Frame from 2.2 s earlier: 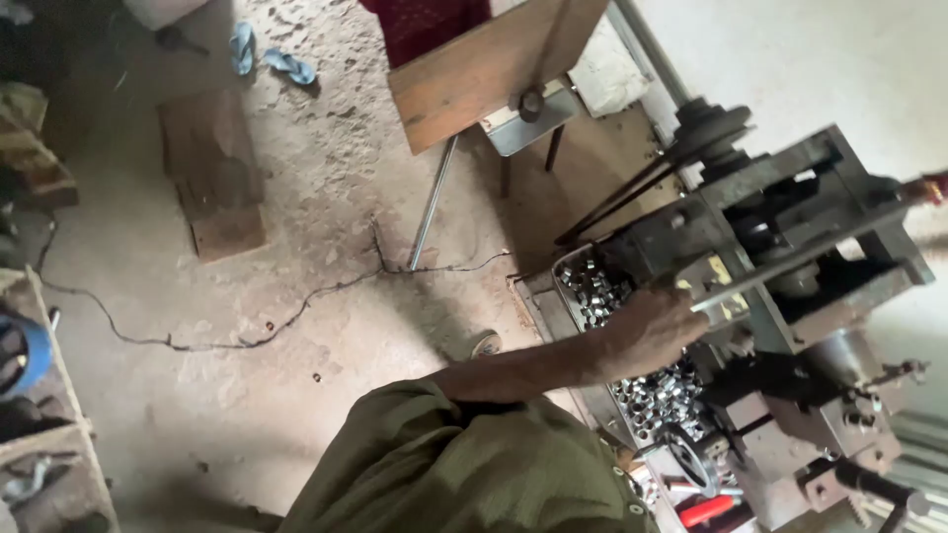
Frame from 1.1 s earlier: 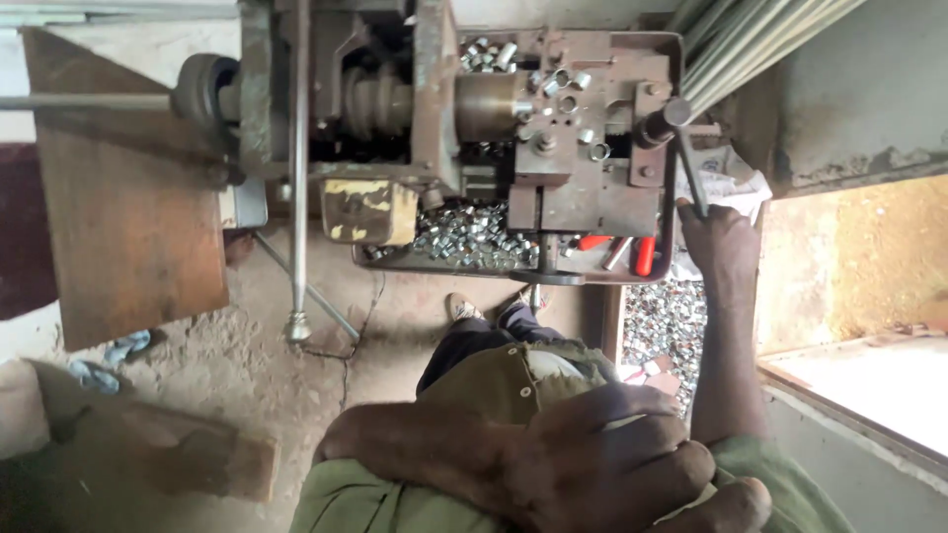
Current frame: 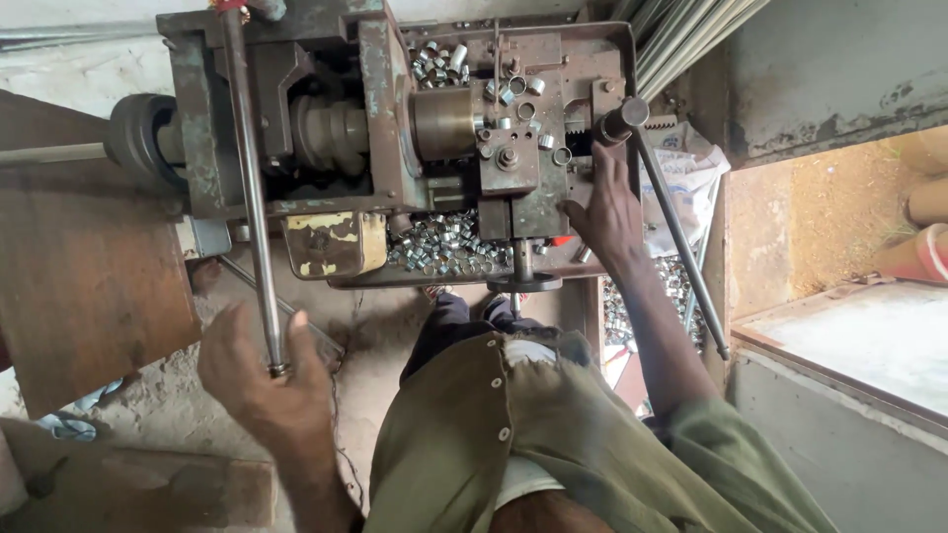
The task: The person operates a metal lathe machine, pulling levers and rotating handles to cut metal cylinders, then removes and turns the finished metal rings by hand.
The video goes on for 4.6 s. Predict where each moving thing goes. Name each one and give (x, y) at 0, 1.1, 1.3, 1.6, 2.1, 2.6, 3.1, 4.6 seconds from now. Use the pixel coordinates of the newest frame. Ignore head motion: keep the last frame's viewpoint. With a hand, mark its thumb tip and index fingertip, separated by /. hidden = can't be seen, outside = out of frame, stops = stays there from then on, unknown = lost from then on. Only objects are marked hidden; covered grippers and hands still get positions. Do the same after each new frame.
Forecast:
long steel lever: (255, 190) (253, 192) (255, 189) (254, 190) (248, 187) (250, 198) (255, 214) (249, 200)
left hand: (306, 316)/(260, 307) (290, 317)/(276, 299) (294, 317)/(281, 298) (294, 314)/(280, 297) (288, 311)/(272, 294) (287, 312)/(272, 297) (287, 320)/(270, 305) (283, 333)/(278, 310)
right hand: (564, 207)/(597, 149) (514, 100)/(505, 93) (509, 111)/(499, 117) (511, 115)/(495, 105) (511, 114)/(515, 116) (541, 81)/(510, 101) (496, 287)/(496, 286) (426, 173)/(426, 167)

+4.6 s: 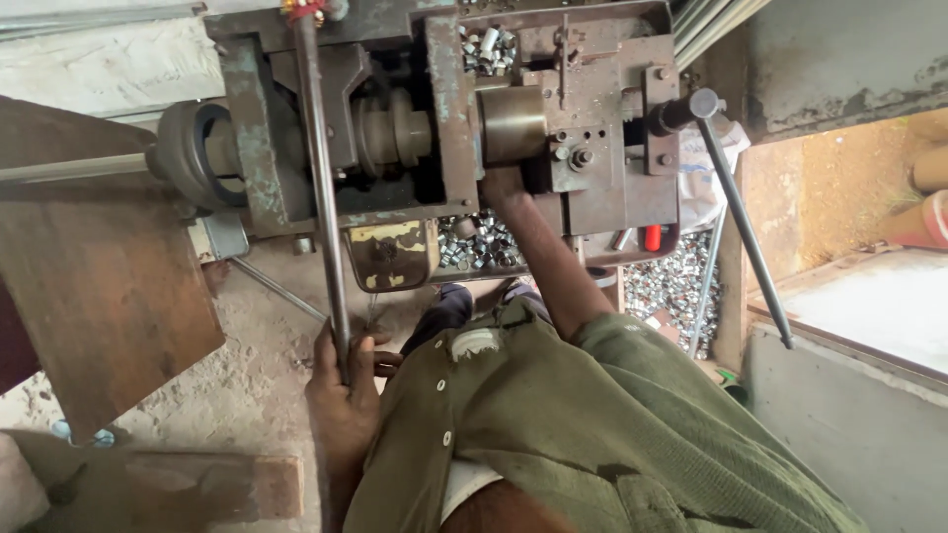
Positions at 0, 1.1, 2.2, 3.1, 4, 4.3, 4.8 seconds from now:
long steel lever: (326, 200) (299, 204) (287, 180) (245, 178) (238, 186) (236, 185) (227, 187)
lathe handwheel: (587, 277) (587, 277) (576, 265) (588, 256) (590, 253) (587, 248) (580, 235)
left hand: (365, 339)/(354, 314) (217, 391)/(230, 356) (187, 357)/(222, 332) (106, 364)/(127, 340) (90, 361)/(132, 355) (86, 360)/(120, 347) (79, 369)/(109, 351)
right hand: (468, 156)/(467, 149) (593, 304)/(594, 294) (540, 278)/(558, 260) (520, 307)/(523, 311) (577, 285)/(572, 278) (578, 293)/(573, 303) (639, 259)/(598, 290)

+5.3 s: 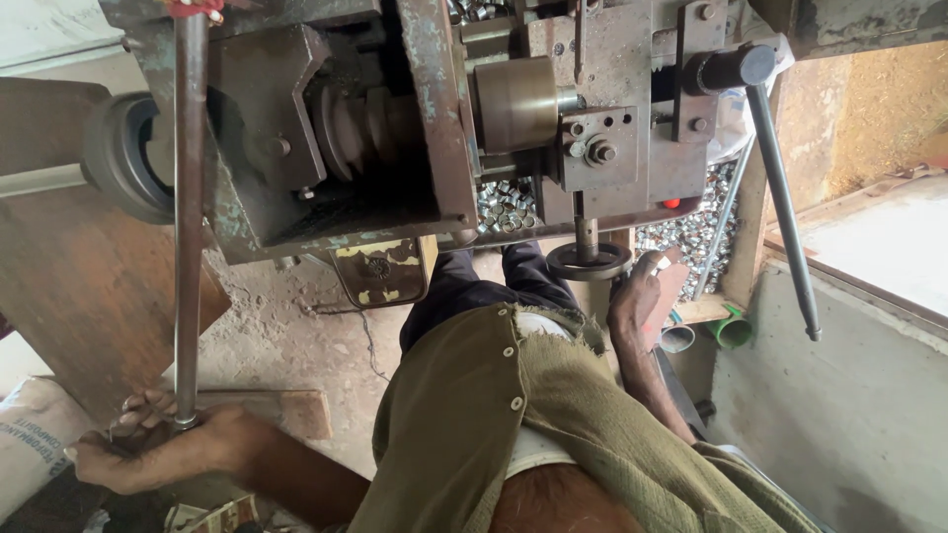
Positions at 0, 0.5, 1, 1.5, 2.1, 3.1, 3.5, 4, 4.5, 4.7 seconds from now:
long steel lever: (188, 215) (185, 209) (183, 203) (203, 209) (190, 211) (182, 216) (185, 208) (189, 207) (210, 208) (182, 211)
left hand: (85, 456)/(102, 419) (96, 467)/(96, 419) (102, 466)/(106, 417) (137, 423)/(119, 429) (77, 457)/(92, 413) (163, 432)/(65, 447) (111, 453)/(84, 428) (128, 444)/(80, 419) (149, 437)/(128, 416) (152, 420)/(74, 451)
right hand: (658, 251)/(631, 282) (660, 245)/(644, 263) (561, 267)/(560, 267) (581, 279)/(568, 258) (595, 287)/(583, 282) (653, 255)/(644, 259) (652, 252)/(653, 256) (581, 258)/(597, 245) (570, 263)/(562, 256) (546, 273)/(553, 258)

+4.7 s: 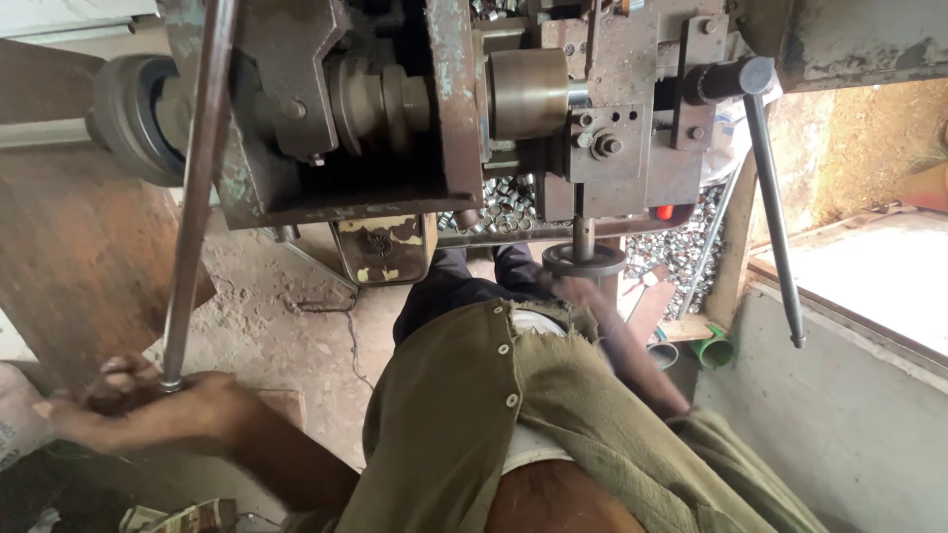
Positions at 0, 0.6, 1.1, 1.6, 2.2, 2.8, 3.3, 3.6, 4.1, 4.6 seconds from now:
left hand: (148, 387)/(63, 413) (181, 418)/(60, 407) (170, 404)/(60, 405) (193, 401)/(71, 408) (142, 412)/(79, 406) (92, 432)/(72, 387) (150, 400)/(64, 406) (153, 400)/(59, 407) (139, 407)/(71, 392) (130, 422)/(90, 390)
right hand: (543, 275)/(550, 262) (601, 268)/(582, 272) (649, 258)/(650, 264) (602, 265)/(596, 269) (556, 275)/(549, 272) (587, 276)/(588, 264) (648, 256)/(622, 270) (650, 257)/(617, 294) (563, 272)/(563, 283) (554, 271)/(558, 271)

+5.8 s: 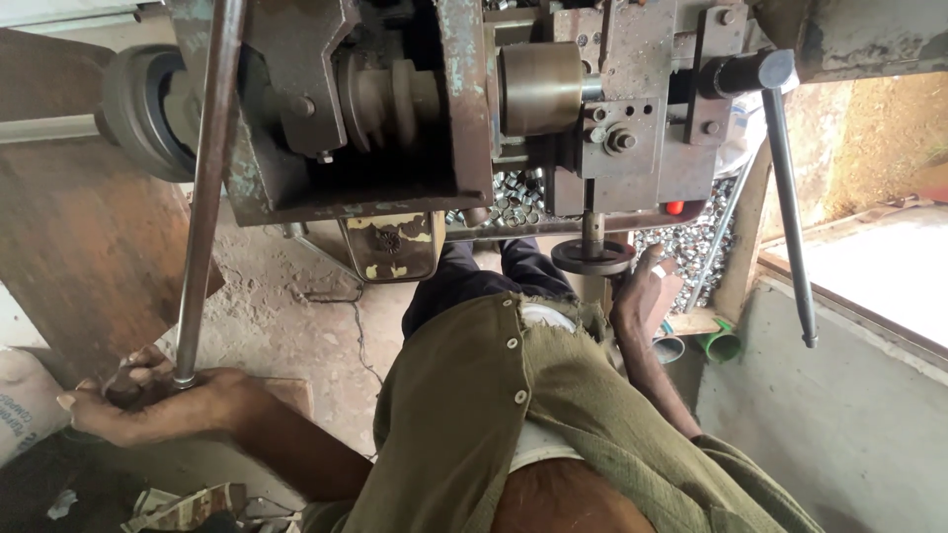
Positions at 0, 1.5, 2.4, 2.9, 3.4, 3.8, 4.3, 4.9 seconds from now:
left hand: (157, 396)/(79, 392) (176, 391)/(78, 398) (170, 384)/(75, 391) (154, 370)/(76, 395) (142, 393)/(79, 392) (180, 385)/(68, 398) (189, 405)/(77, 392) (160, 401)/(72, 393)
right hand: (660, 245)/(641, 260) (575, 262)/(563, 253) (661, 247)/(649, 258) (594, 259)/(589, 267) (578, 278)/(569, 275) (561, 272)/(566, 262) (587, 261)/(583, 271) (663, 244)/(622, 274)

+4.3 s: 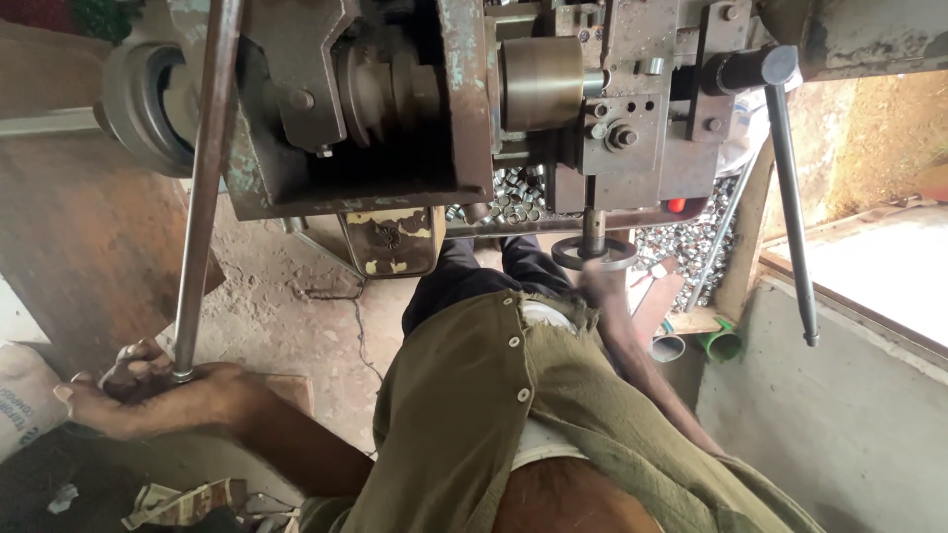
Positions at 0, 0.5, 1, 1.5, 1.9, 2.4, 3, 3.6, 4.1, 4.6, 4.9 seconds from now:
left hand: (188, 403)/(76, 390) (159, 398)/(72, 390) (150, 392)/(61, 379) (158, 374)/(101, 398) (160, 384)/(97, 389) (171, 398)/(86, 390) (168, 367)/(85, 392) (171, 384)/(83, 390) (141, 395)/(91, 378) (199, 401)/(84, 394) (202, 387)/(88, 392)
right hand: (589, 260)/(585, 269) (665, 243)/(624, 273) (566, 260)/(564, 262) (566, 256)/(552, 255) (548, 268)/(555, 255) (593, 265)/(592, 251) (667, 247)/(641, 263) (627, 252)/(610, 267) (594, 277)/(588, 266) (563, 268)/(568, 259) (584, 271)/(590, 254)

